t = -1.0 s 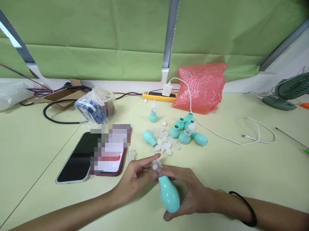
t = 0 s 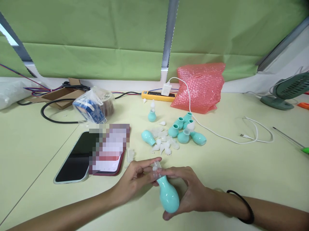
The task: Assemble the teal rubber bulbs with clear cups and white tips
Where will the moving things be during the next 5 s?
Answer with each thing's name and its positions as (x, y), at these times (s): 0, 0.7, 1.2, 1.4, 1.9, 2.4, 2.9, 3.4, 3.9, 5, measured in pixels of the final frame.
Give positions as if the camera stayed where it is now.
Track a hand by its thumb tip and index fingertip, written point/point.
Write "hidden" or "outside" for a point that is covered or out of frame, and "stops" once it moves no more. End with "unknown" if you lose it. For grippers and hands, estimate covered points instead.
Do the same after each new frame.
teal rubber bulb with clear cup: (168, 192) (172, 173) (167, 180) (168, 185) (166, 187) (170, 171) (175, 174) (176, 178) stops
white pointed tip: hidden hidden (146, 165) (146, 165) (146, 165) (146, 166) (149, 163) (153, 164) (155, 165) (156, 167)
left hand: (161, 174)/(165, 159) (161, 186)/(152, 177) (147, 168)/(143, 186) (147, 171)/(144, 191) (147, 179)/(145, 193) (147, 169)/(152, 167) (151, 165)/(152, 163) (153, 167)/(156, 163) (156, 167)/(158, 164) (156, 172)/(158, 170)
right hand: (168, 220)/(163, 174) (177, 186)/(170, 169) (164, 191)/(166, 185) (164, 195)/(169, 190) (165, 193)/(163, 190) (164, 180)/(164, 171) (170, 180)/(169, 180) (168, 184)/(180, 188) (168, 182)/(177, 190) (168, 187)/(176, 190)

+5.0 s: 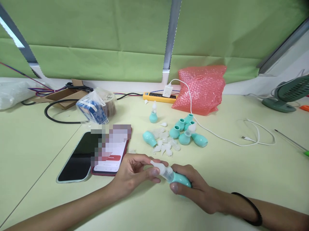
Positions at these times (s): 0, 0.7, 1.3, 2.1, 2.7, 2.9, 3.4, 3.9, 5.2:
teal rubber bulb with clear cup: (179, 180) (211, 145) (204, 123) (199, 126) stops
white pointed tip: (159, 167) (231, 120) (216, 112) (206, 115) stops
clear plastic cup: (133, 151) hidden hidden hidden hidden hidden hidden (156, 170) (161, 176)
left hand: (159, 172)/(161, 170) (137, 161)/(143, 153) (130, 160)/(138, 156) (148, 169)/(160, 159) (149, 169)/(159, 157) (146, 170)/(160, 154) (155, 170)/(160, 167) (158, 178)/(162, 168) (160, 182)/(162, 174)
right hand: (171, 187)/(178, 190) (214, 144)/(214, 132) (206, 120)/(211, 110) (200, 121)/(206, 107) (191, 152)/(188, 154) (176, 160)/(171, 163) (168, 167)/(162, 160) (164, 168)/(161, 167) (165, 172)/(161, 172)

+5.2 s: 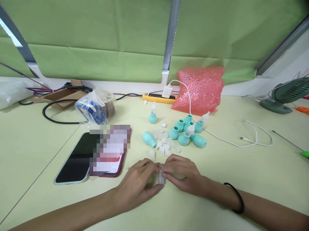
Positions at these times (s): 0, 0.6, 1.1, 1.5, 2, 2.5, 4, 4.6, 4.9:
clear plastic cup: (160, 177) (160, 177) (160, 177) (160, 177) (160, 178) (160, 178) (160, 178) (160, 173) (172, 173)
left hand: (159, 183)/(161, 175) (159, 184)/(159, 173) (161, 184)/(166, 170) (161, 184)/(165, 169) (160, 184)/(164, 170) (160, 184)/(165, 171) (161, 185)/(164, 172) (163, 185)/(162, 173) (175, 209)/(172, 172)
right hand: (164, 173)/(161, 174) (167, 179)/(160, 176) (167, 176)/(160, 176) (168, 176)/(160, 176) (167, 175)/(160, 176) (168, 175)/(161, 176) (168, 177)/(161, 178) (166, 190)/(158, 187) (173, 191)/(167, 175)

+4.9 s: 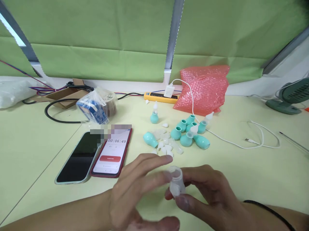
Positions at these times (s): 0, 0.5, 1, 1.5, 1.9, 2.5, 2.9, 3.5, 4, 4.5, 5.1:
clear plastic cup: (176, 182) (187, 185) (198, 136) (188, 141) (221, 184) (193, 187) (187, 172) (186, 166) (161, 143) (169, 156) (169, 157)
teal rubber bulb: (151, 139) (151, 139) (151, 139) (151, 142) (156, 172) (155, 175) (153, 172) (156, 172) (138, 147) (144, 159) (140, 160)
left hand: (180, 224)/(177, 182) (184, 194)/(205, 175) (162, 149)/(173, 123) (144, 143)/(154, 137) (146, 176)/(169, 156) (178, 198)/(181, 173) (174, 188)/(176, 166) (172, 178)/(173, 157) (152, 148)/(154, 139) (160, 160)/(164, 153) (161, 164)/(162, 156)
right hand: (177, 200)/(172, 183) (185, 202)/(183, 197) (193, 147)/(187, 144) (183, 149)/(184, 142) (209, 195)/(213, 172) (204, 200)/(177, 177) (185, 180)/(180, 167) (179, 172)/(172, 167) (180, 147)/(176, 137) unknown

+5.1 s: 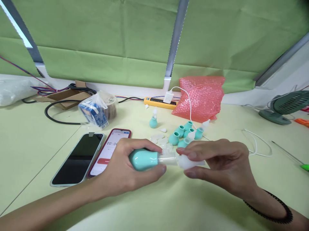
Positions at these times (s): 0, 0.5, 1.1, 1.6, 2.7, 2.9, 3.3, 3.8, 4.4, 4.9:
clear plastic cup: (168, 158) (171, 166) (173, 175) (171, 171) (139, 129) (140, 130) (141, 130) stops
teal rubber bulb: (144, 160) (145, 170) (146, 178) (148, 175) (141, 138) (141, 138) stops
white pointed tip: (189, 162) (190, 166) (191, 172) (188, 169) (139, 123) (140, 125) stops
clear plastic cup: (177, 164) (177, 164) (177, 164) (177, 164) (177, 164) (177, 164) (177, 164) (177, 164) (177, 164) (171, 180)
left hand: (161, 165)/(163, 157) (166, 173)/(170, 161) (165, 179)/(177, 168) (168, 176)/(176, 161) (144, 133)/(141, 127) (145, 134)/(142, 126) (150, 141)/(153, 133) (158, 172)/(163, 168) (158, 170)/(165, 166) (167, 186)/(166, 177)
right hand: (186, 175)/(193, 157) (187, 181)/(193, 163) (189, 187)/(193, 171) (184, 181)/(194, 168) (174, 164)/(174, 165) (176, 162)/(178, 168) (169, 152)/(167, 153) (165, 153)/(165, 154) (177, 156)/(178, 159) (169, 166)/(172, 166)

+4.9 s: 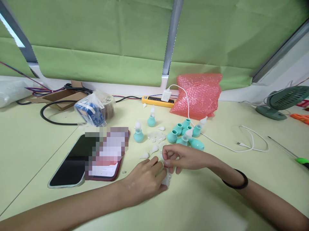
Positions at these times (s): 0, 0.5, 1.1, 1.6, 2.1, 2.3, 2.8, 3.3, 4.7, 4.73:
clear plastic cup: (167, 178) (162, 162) (165, 172) (167, 173) (168, 174) (168, 174) (169, 174) (168, 174) (170, 176) (170, 176)
left hand: (164, 184)/(163, 175) (163, 173)/(168, 154) (163, 194)/(169, 158) (166, 192)/(170, 158) (166, 192)/(171, 158) (165, 194)/(170, 158) (169, 198)/(171, 159) (171, 199)/(171, 160) (169, 183)/(174, 164) (169, 183)/(174, 164)
right hand: (165, 164)/(168, 164) (170, 156)/(173, 156) (183, 174)/(182, 176) (185, 176)/(180, 179) (185, 178)/(177, 174) (185, 179)/(177, 176) (181, 177)/(173, 171) (180, 171)/(172, 169) (175, 173)/(172, 168) (176, 173)/(172, 169)

